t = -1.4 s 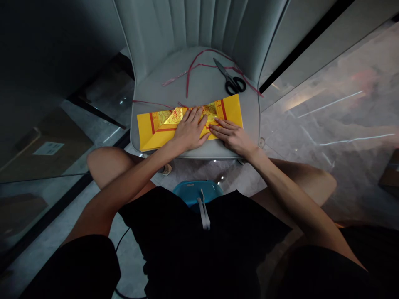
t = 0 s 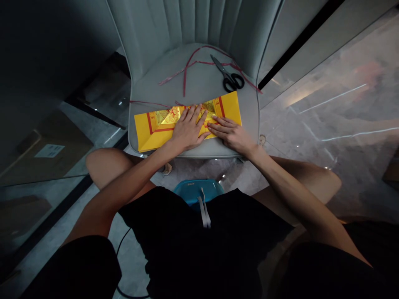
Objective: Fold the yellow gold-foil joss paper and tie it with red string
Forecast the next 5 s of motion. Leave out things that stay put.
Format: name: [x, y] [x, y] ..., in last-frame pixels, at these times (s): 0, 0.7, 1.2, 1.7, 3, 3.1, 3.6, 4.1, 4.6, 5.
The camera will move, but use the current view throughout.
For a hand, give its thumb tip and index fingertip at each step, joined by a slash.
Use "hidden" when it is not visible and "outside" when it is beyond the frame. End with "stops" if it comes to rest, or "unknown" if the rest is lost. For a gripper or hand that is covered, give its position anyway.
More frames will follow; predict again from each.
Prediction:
right hand: [218, 134]/[202, 130] [217, 134]/[201, 129] [219, 134]/[204, 129] [237, 141]/[224, 133] [217, 147]/[219, 129] [221, 148]/[222, 130] [222, 146]/[226, 126] [189, 133]/[201, 111] [200, 142]/[215, 120] [212, 148]/[231, 127]

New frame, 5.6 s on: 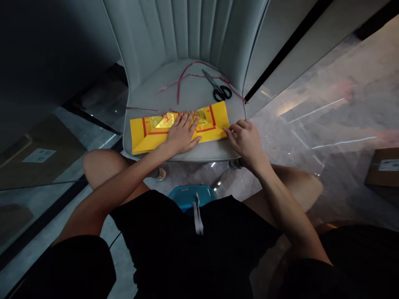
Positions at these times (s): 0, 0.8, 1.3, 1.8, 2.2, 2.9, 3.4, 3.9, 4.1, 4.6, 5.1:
yellow gold-foil joss paper: [180, 128] [182, 128] [183, 130] [184, 128] [186, 129] [186, 127] [186, 125] [187, 123] [186, 124] stops
left hand: [199, 136]/[197, 118] [200, 136]/[199, 119] [219, 161]/[229, 154] [221, 161]/[231, 145] [223, 161]/[232, 146] [198, 124]/[193, 111] unknown
right hand: [226, 128]/[226, 133] [223, 136]/[234, 142] [196, 128]/[222, 134] [136, 152]/[139, 156] [137, 154]/[143, 158] unknown

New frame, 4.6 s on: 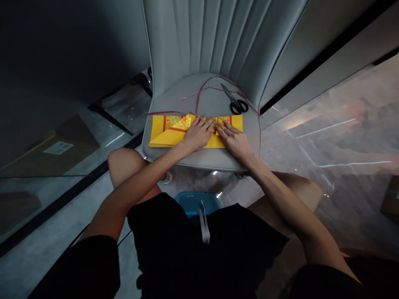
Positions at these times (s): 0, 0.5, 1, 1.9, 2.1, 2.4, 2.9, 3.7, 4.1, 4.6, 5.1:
right hand: [221, 136]/[212, 128] [227, 141]/[214, 131] [224, 144]/[212, 135] [221, 147]/[208, 139] [220, 147]/[208, 140] [220, 148]/[207, 140] [220, 147]/[207, 140] [220, 147]/[208, 139] [215, 153]/[208, 137] stops

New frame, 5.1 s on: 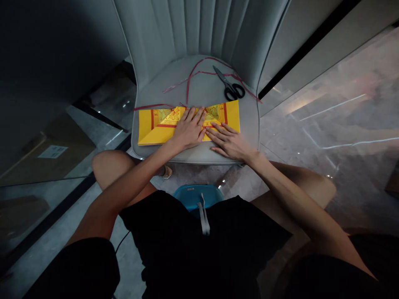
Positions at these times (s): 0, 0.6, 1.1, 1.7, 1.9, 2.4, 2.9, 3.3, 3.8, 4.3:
right hand: [210, 148]/[201, 131] [210, 147]/[201, 132] [210, 148]/[200, 134] [209, 147]/[198, 136] [207, 140]/[201, 130] [209, 139]/[203, 133] [214, 137]/[203, 133] [214, 138]/[202, 135] stops

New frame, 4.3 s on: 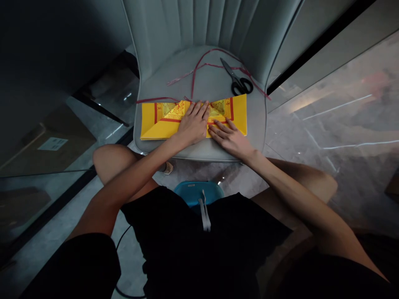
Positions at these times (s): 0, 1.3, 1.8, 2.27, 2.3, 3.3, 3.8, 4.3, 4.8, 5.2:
right hand: [216, 137]/[203, 133] [216, 141]/[202, 131] [213, 142]/[205, 127] [203, 138]/[205, 118] [202, 137]/[205, 117] [193, 129]/[198, 105] [194, 129]/[202, 106] [199, 134]/[208, 111] [206, 140]/[216, 118] [209, 147]/[220, 122]

